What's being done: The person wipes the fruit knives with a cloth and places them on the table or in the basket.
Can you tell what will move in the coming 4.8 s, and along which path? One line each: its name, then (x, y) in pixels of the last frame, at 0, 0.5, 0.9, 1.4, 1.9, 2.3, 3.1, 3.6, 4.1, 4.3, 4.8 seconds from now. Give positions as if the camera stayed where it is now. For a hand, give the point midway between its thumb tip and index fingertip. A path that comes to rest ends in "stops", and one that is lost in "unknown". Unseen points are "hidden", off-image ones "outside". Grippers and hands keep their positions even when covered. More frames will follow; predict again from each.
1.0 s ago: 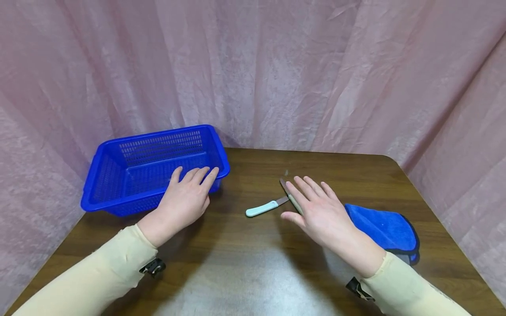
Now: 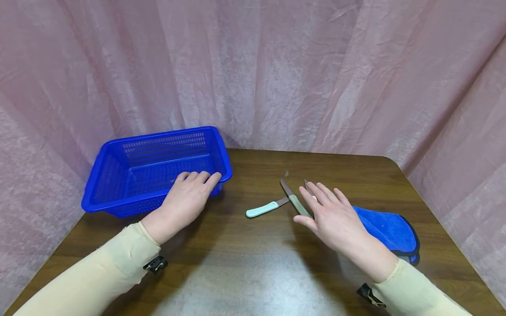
blue plastic basket: (157, 171) (162, 170) (167, 168) (172, 167) stops
left hand: (212, 180) (212, 182) (212, 183) (213, 186) (213, 190) (211, 191) (218, 190) (232, 192) (245, 197) (254, 202) (266, 206)
right hand: (295, 202) (306, 203) (321, 206) (336, 213) (346, 213) (350, 220) stops

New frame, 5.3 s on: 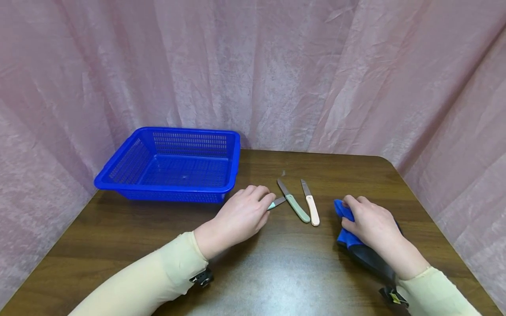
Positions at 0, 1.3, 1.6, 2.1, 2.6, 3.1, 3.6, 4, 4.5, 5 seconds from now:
blue cloth with black trim: (366, 236) (353, 234) (351, 234) (351, 234) (349, 233) (346, 230) (337, 223) (329, 217) (315, 214) (302, 210)
fruit knife with light blue handle: (272, 205) (270, 205) (271, 205) (271, 205) (271, 204) (269, 207) (268, 198) (262, 192) (257, 187) (255, 187)
left hand: (268, 204) (263, 209) (263, 209) (261, 207) (258, 204) (255, 206) (252, 201) (250, 197) (247, 192) (245, 191)
right hand: (341, 213) (328, 211) (327, 210) (326, 210) (325, 209) (322, 205) (315, 195) (307, 189) (291, 186) (278, 184)

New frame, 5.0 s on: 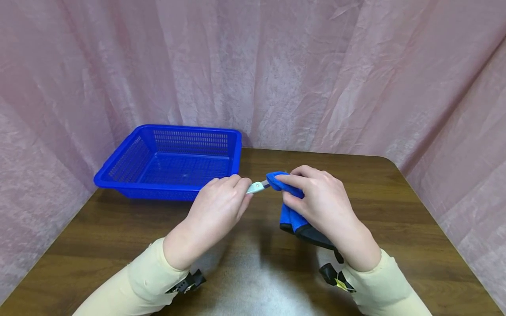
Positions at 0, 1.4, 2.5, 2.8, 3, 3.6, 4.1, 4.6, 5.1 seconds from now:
blue cloth with black trim: (304, 211) (301, 212) (310, 207) (313, 207) (315, 206) (315, 205) (304, 211) stops
right hand: (280, 184) (275, 187) (287, 179) (291, 176) (293, 175) (292, 175) (279, 186) stops

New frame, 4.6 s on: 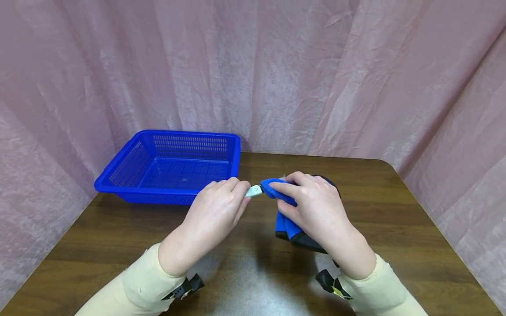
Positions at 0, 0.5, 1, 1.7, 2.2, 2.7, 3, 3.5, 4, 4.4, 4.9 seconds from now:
blue cloth with black trim: (300, 215) (301, 214) (308, 211) (313, 209) (316, 207) (316, 207) (317, 207) (316, 207) (316, 208) (316, 208) (311, 209)
right hand: (273, 192) (275, 191) (282, 185) (291, 179) (296, 177) (296, 177) (295, 177) (295, 177) (294, 177) (294, 178) (287, 182)

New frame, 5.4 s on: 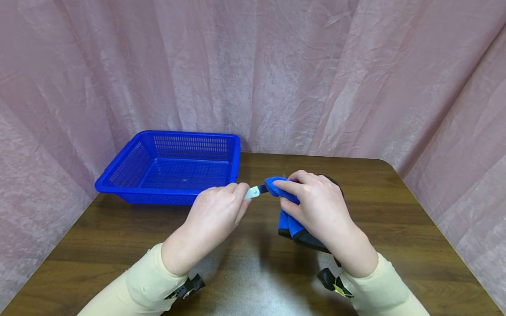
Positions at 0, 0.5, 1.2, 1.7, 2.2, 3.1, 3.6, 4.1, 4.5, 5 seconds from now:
blue cloth with black trim: (304, 213) (300, 217) (303, 215) (307, 213) (310, 211) (313, 209) (301, 213) (300, 215) (303, 214) (306, 213)
right hand: (277, 190) (272, 195) (275, 192) (281, 188) (284, 186) (288, 181) (273, 190) (271, 193) (275, 191) (280, 188)

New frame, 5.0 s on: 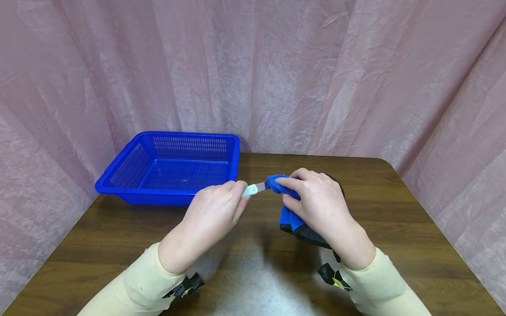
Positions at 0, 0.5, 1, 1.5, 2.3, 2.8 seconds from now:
blue cloth with black trim: (305, 212) (309, 210) (313, 209) (317, 210) stops
fruit knife with light blue handle: (252, 190) (251, 188) (251, 187) (249, 186) (238, 178) (225, 169)
left hand: (242, 195) (241, 194) (240, 194) (237, 192) (226, 183) (212, 177)
right hand: (279, 187) (282, 185) (287, 181) (293, 180) (294, 179) (292, 183)

